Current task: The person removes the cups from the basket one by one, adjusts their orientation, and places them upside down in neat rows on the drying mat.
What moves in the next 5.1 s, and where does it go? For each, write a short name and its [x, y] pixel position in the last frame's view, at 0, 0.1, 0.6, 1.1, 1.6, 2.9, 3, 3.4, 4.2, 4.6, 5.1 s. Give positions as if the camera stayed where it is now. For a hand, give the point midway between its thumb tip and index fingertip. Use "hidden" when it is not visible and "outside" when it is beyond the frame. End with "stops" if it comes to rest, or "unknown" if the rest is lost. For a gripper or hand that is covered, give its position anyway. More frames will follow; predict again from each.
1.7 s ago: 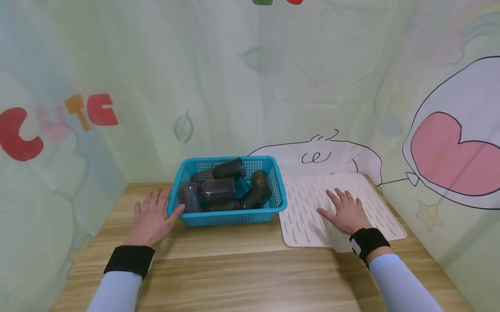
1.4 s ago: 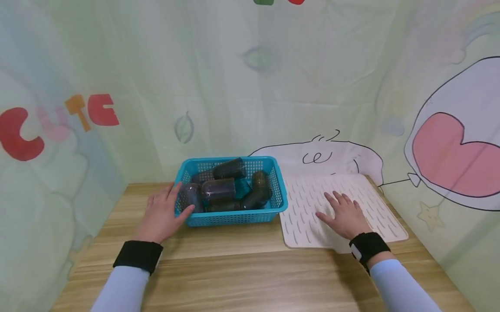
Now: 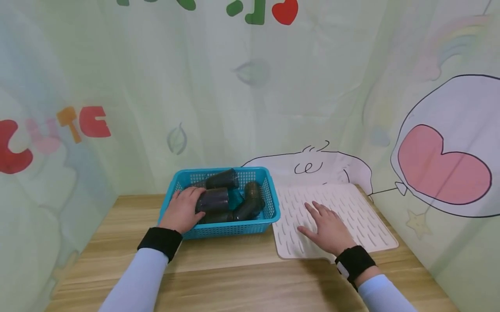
translucent pink cup: [211, 200] [211, 199] [225, 200] [240, 212] [245, 216] [293, 189] [296, 188] [299, 183] [286, 184] [284, 185] [282, 186]
left hand: [197, 200] [198, 200] [211, 202] [225, 208] [230, 208] [221, 224] stops
right hand: [292, 215] [291, 213] [270, 205] [235, 215] [228, 221] [278, 186] [283, 183] [288, 175] [279, 177] [275, 178] [273, 179]

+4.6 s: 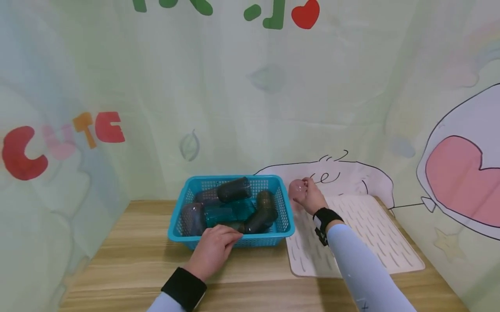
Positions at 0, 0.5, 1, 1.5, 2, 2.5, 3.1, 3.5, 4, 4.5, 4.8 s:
left hand: [232, 236] [232, 237] [232, 236] [232, 236] [232, 236] [233, 236] [199, 202] [189, 204] [192, 208] stops
right hand: [289, 187] [287, 188] [288, 189] [292, 191] [304, 230] [309, 260] [310, 264] stops

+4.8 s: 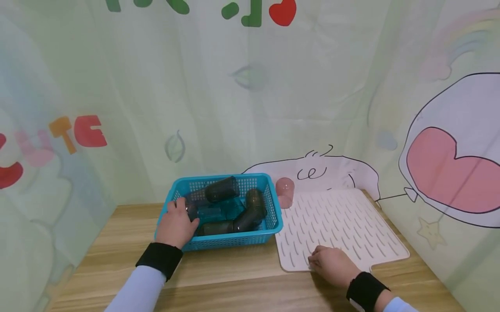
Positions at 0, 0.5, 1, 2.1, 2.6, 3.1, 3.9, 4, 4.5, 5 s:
translucent pink cup: [186, 215] [186, 210] [195, 204] [231, 208] [244, 215] [249, 218] [253, 223] [253, 223] [256, 224] [262, 220]
left hand: [182, 208] [180, 203] [188, 197] [218, 203] [230, 209] [235, 214] [238, 218] [239, 218] [241, 217] [230, 220]

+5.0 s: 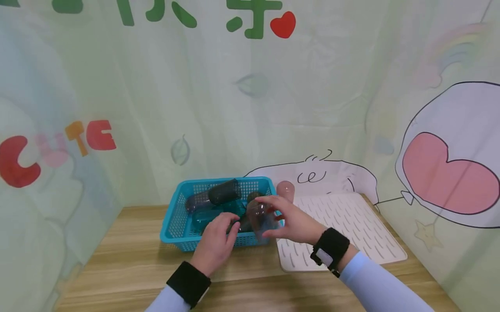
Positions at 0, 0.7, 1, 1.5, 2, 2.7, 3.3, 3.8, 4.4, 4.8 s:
translucent pink cup: [263, 219] [297, 189] [307, 187] [312, 191] [306, 194] stops
left hand: [232, 220] [224, 235] stops
right hand: [250, 216] [285, 184] [297, 182] [303, 186] [298, 189] [297, 190] [298, 190] [297, 198] [296, 255] [295, 266]

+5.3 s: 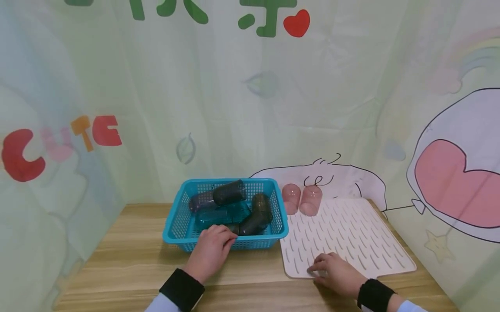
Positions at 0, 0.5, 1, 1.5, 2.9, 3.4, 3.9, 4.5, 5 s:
dark smoky gray cup: [229, 193] [229, 193] [229, 193] [229, 193] [230, 194] [233, 194] [237, 194] [240, 204] [248, 212]
left hand: [229, 237] [219, 225] [209, 200] [210, 193] [218, 193] [220, 193] [225, 195] [229, 202] [235, 211]

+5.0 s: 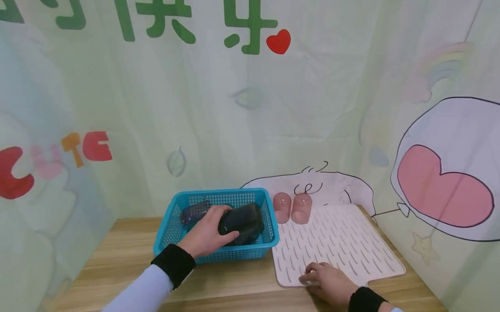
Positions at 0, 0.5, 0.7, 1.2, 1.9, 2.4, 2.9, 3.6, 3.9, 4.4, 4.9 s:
dark smoky gray cup: [239, 220] [246, 229] [249, 232] [257, 238] [260, 242] [259, 242] [259, 243] [264, 244] [273, 238] [302, 212] [320, 199]
left hand: [226, 219] [234, 228] [237, 231] [243, 235] [245, 235] [245, 233] [246, 233] [239, 232] [229, 245] stops
right hand: [292, 284] [292, 284] [292, 284] [293, 284] [277, 249] [243, 253] [238, 253] [248, 250] [258, 240] [287, 207] [310, 191]

